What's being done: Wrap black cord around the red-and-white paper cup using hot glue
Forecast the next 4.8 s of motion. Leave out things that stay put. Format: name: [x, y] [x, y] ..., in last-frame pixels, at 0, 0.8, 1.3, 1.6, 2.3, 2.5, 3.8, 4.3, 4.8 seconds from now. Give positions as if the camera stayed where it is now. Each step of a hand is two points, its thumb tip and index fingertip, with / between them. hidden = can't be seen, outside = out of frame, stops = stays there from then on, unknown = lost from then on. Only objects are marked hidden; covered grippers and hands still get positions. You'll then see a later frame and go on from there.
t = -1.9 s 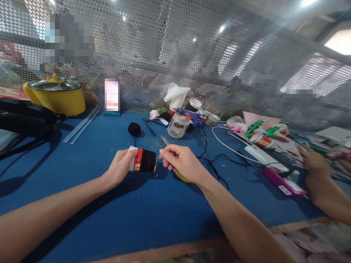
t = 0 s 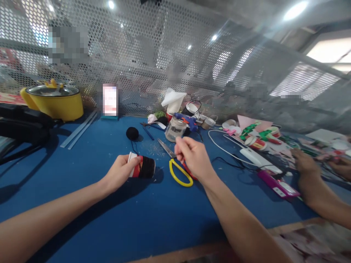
blue hot glue gun: [188, 121] [187, 117] [180, 146] [173, 162] [170, 168] [171, 167] stops
right hand: [176, 141]/[176, 154] [187, 117]/[189, 122] [177, 155]/[175, 161] [168, 172]/[172, 179] [167, 176]/[177, 189] [168, 175]/[176, 188] [168, 174]/[175, 185] [169, 174]/[179, 187] [169, 173]/[179, 186]

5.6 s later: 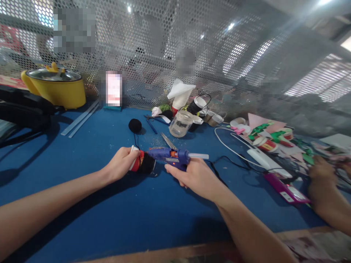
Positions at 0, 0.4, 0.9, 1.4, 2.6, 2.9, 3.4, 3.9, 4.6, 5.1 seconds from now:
blue hot glue gun: [172, 156] [172, 156] [174, 160] [173, 161] [174, 159] [173, 156] [172, 155] [175, 155] [173, 155] [183, 141]
right hand: [169, 165]/[178, 178] [169, 166]/[177, 178] [170, 169]/[179, 182] [170, 171]/[178, 182] [171, 168]/[181, 180] [169, 165]/[176, 176] [169, 164]/[175, 176] [170, 165]/[171, 174] [169, 165]/[171, 173] [179, 151]/[182, 154]

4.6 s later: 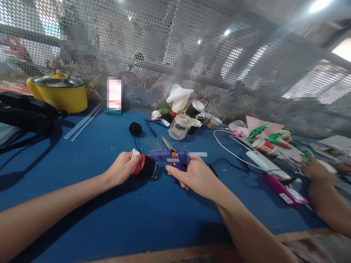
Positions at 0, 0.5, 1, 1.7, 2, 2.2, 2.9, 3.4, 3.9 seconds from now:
blue hot glue gun: [173, 157] [181, 144] [190, 117] stops
black cord: [135, 142] [135, 142] [135, 142] [135, 142] [137, 147] [139, 147] [150, 147] stops
left hand: [140, 156]/[135, 166] [140, 155]/[137, 166] [141, 155]/[137, 166] [141, 157]/[136, 169] [141, 158]/[136, 171] [141, 159]/[136, 171] [143, 153]/[142, 162] [142, 155]/[143, 162] [146, 158]/[144, 169]
right hand: [169, 167]/[171, 175] [179, 153]/[181, 156] [189, 111]/[187, 118] unknown

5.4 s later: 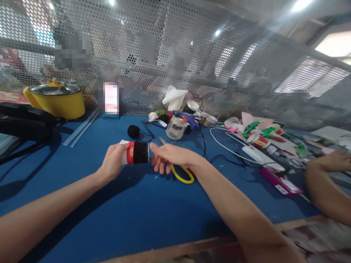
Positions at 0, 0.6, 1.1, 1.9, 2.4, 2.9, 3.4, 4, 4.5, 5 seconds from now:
red-and-white paper cup: [135, 153] [140, 161] [141, 161] [134, 154] [137, 157] [137, 156] [139, 157] [152, 167] [155, 173] [151, 163]
black cord: [149, 140] [148, 145] [146, 139] [146, 139] [146, 139] [146, 139] [148, 142] [156, 149] [151, 150] [149, 146]
left hand: [130, 144]/[131, 153] [135, 153]/[136, 161] [135, 151]/[137, 160] [129, 146]/[130, 150] [130, 149]/[131, 155] [129, 145]/[128, 151] [134, 154]/[132, 166] [149, 161]/[142, 172] [153, 173]/[149, 184] [149, 161]/[147, 173]
right hand: [150, 145]/[155, 165] [168, 139]/[163, 141] [150, 157]/[157, 171] [171, 141]/[166, 147] [184, 135]/[182, 130] [160, 155]/[160, 141] [164, 142]/[154, 150] [157, 156]/[158, 157] [146, 141]/[148, 144] [163, 152]/[158, 155]

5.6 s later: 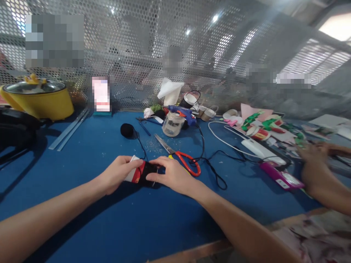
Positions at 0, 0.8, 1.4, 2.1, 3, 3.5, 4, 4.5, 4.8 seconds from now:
red-and-white paper cup: [143, 172] [139, 164] [139, 162] [139, 162] [137, 162] [136, 161] [138, 162] stops
blue hot glue gun: [183, 113] [183, 113] [183, 113] [191, 101] [168, 163] [167, 167] [169, 163] [171, 161] [172, 159]
left hand: [146, 160]/[143, 170] [138, 147]/[138, 157] [138, 148]/[138, 158] [138, 148]/[137, 160] [136, 147]/[137, 159] [136, 148]/[137, 160] [137, 151]/[137, 163] [136, 151]/[136, 164] [137, 153]/[134, 166]
right hand: [146, 178]/[147, 165] [149, 176]/[154, 179] [209, 101]/[203, 114] [190, 110]/[190, 112] [163, 172]/[169, 178] [163, 173]/[167, 177] [166, 170]/[171, 177] [167, 171]/[169, 175] [167, 169]/[173, 180]

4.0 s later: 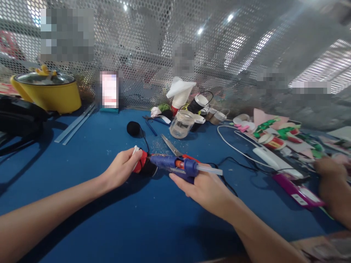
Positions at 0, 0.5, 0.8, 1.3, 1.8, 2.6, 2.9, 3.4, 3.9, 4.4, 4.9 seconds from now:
blue hot glue gun: [177, 166] [179, 164] [180, 161] [181, 163] [182, 159] [182, 160] [178, 167] [174, 174] [184, 153] [197, 110] [195, 114]
left hand: [143, 150]/[142, 163] [143, 151]/[141, 164] [143, 153]/[139, 166] [143, 154]/[139, 167] [143, 156]/[138, 169] [143, 154]/[138, 166] [143, 151]/[140, 163] [143, 149]/[141, 162] [143, 152]/[141, 164] stops
right hand: [173, 174]/[178, 181] [174, 175]/[176, 179] [174, 172]/[181, 185] [176, 173]/[183, 184] [177, 170]/[188, 184] [176, 173]/[186, 183] [175, 176]/[180, 184] [172, 182]/[177, 188] [179, 165]/[179, 174] [192, 110]/[193, 115] [204, 108]/[209, 120]

